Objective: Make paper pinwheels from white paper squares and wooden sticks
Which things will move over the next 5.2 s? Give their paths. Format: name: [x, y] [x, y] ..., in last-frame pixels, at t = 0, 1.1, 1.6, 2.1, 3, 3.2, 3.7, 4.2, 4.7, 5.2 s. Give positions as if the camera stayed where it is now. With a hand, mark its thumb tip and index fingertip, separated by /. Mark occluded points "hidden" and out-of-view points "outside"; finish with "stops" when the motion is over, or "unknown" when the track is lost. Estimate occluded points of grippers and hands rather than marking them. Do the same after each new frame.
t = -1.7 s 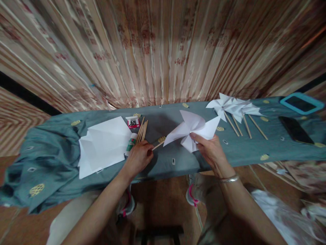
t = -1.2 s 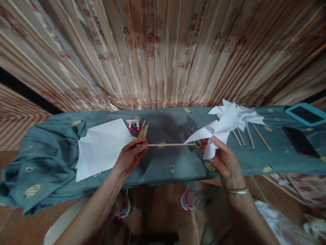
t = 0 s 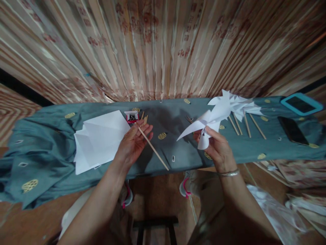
white paper pinwheel head: [207, 124] [223, 124] [225, 124] [211, 135] [173, 165] [173, 166] [174, 168] [173, 170] [173, 170] [179, 172]
wooden stick: [153, 148] [156, 132] [163, 140] [179, 129] [175, 147] [176, 152] [176, 151] [177, 152] stops
left hand: [138, 123]/[142, 122] [144, 126]/[143, 121] [175, 140]/[182, 137] [187, 126]/[186, 123] [178, 152]/[180, 148] [175, 155]/[179, 150] stops
right hand: [204, 127]/[204, 123] [218, 129]/[220, 123] [219, 129]/[220, 120] [211, 137]/[213, 133] [187, 160]/[183, 154] [187, 159]/[180, 153] [187, 160]/[183, 154] [187, 163]/[182, 155] [187, 161]/[182, 156] [191, 161]/[184, 158]

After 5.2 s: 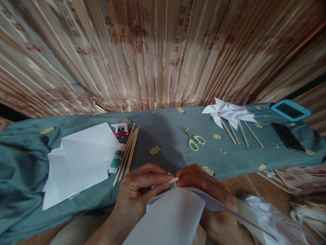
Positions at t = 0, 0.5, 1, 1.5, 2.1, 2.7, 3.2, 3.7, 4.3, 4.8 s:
white paper pinwheel head: [173, 214] [173, 213] [175, 213] [177, 210] [174, 179] [167, 170] [166, 167] [166, 165] [171, 155] [168, 157]
wooden stick: [172, 181] [172, 183] [171, 186] [171, 183] [167, 169] hidden hidden hidden hidden hidden
left hand: [171, 186]/[175, 178] [173, 187]/[179, 183] [173, 185]/[180, 183] [170, 184]/[181, 182] [166, 179]/[171, 174] [160, 178]/[164, 187] [157, 178]/[160, 185] [160, 179]/[158, 185] [161, 175]/[162, 180] [155, 177]/[157, 186]
right hand: [188, 195]/[179, 190] [185, 202]/[177, 176] [186, 206]/[174, 183] [184, 212]/[173, 181] [177, 174]/[171, 169] [169, 170]/[173, 173] [168, 167]/[170, 168] [167, 164]/[168, 164] [172, 157]/[171, 154] [169, 160]/[168, 154]

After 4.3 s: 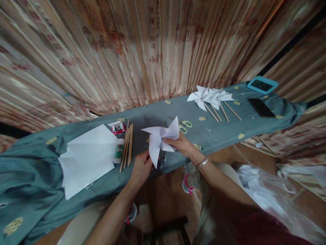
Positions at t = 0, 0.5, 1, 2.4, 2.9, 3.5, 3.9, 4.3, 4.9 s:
white paper pinwheel head: [161, 139] [159, 141] [161, 136] [157, 115] [155, 136] [143, 148] [134, 145] [134, 141] [138, 140]
wooden stick: hidden hidden hidden [148, 151] [145, 168] [138, 179] [134, 172] [134, 173] [137, 173]
left hand: [156, 156]/[159, 160] [151, 158]/[154, 164] [153, 154]/[154, 162] [151, 144]/[147, 138] [148, 161]/[147, 157] [140, 176]/[140, 176] [135, 172]/[134, 168] [136, 169]/[134, 165] [138, 168]/[137, 165]
right hand: [162, 140]/[162, 138] [160, 142]/[160, 139] [162, 137]/[162, 134] [161, 126]/[158, 126] [163, 127]/[160, 125] [149, 144]/[140, 140] [146, 157]/[134, 160] [157, 147]/[148, 151] [151, 160]/[136, 163]

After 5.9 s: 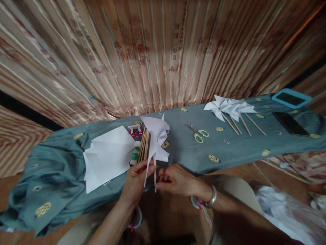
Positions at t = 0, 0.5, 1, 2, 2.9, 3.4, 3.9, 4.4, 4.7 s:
white paper pinwheel head: [157, 138] [161, 136] [152, 132] [167, 138] [166, 137] [163, 136] [164, 136] [163, 136] [168, 136]
wooden stick: [155, 168] [160, 163] [154, 162] [162, 173] [161, 173] [160, 166] [160, 163] [159, 172] [162, 175]
left hand: [157, 167]/[155, 164] [160, 171]/[159, 168] [156, 167]/[154, 164] [164, 173]/[163, 174] [162, 171]/[162, 171] [161, 170]/[160, 169] [161, 171]/[161, 170] [160, 171]/[160, 170] [164, 171]/[164, 173]
right hand: [155, 187]/[157, 186] [157, 180]/[164, 186] [158, 183]/[162, 181] [189, 143]/[177, 132] [190, 145]/[180, 132] [193, 148]/[188, 156] [189, 148]/[178, 138] [201, 139]/[192, 142] [192, 144]/[181, 132]

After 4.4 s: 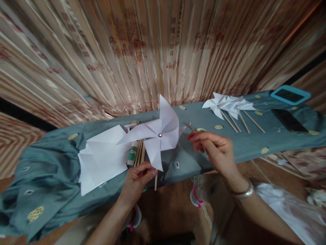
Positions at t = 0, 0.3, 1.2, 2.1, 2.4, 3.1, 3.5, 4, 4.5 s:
white paper pinwheel head: [160, 135] [166, 135] [160, 132] [157, 122] [166, 116] [219, 101] [219, 104] [215, 104] [214, 106]
wooden stick: [156, 173] [159, 176] [158, 163] [163, 155] [173, 147] [220, 125] [224, 122] [224, 120] [226, 124]
left hand: [158, 172]/[158, 171] [161, 172]/[161, 173] [160, 169]/[158, 169] [165, 159]/[163, 156] [175, 155]/[173, 151] [178, 155]/[175, 151] [174, 155]/[172, 152] [174, 156]/[172, 153] [172, 158]/[169, 154]
right hand: [199, 138]/[190, 141] [190, 143]/[179, 131] [191, 155]/[180, 162] [161, 176]/[162, 177] [170, 164]/[172, 169] [213, 132]/[216, 139] [219, 129]/[224, 133] [219, 127]/[224, 130] [228, 127]/[228, 129]

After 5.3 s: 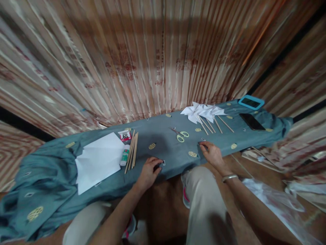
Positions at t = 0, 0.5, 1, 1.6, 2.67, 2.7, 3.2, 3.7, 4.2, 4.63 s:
white paper square: [105, 150] [105, 150] [106, 151] [106, 152] [125, 153] [128, 154] [156, 156] [154, 151] stops
left hand: [160, 168]/[164, 163] [159, 178]/[165, 173] [111, 162]/[109, 152] [109, 164]/[109, 152] [121, 165]/[126, 162] [126, 166]/[132, 164] [145, 166]/[150, 163] [147, 163]/[148, 155] [144, 160]/[146, 154] [148, 158]/[147, 153]
right hand: [201, 145]/[197, 144] [142, 151]/[140, 153] [142, 150]/[140, 152] [142, 151]/[139, 152] [137, 163]/[134, 152] [138, 165]/[134, 156] [167, 164]/[160, 161] [163, 154]/[161, 156] [161, 150]/[164, 156] [163, 151]/[165, 152]

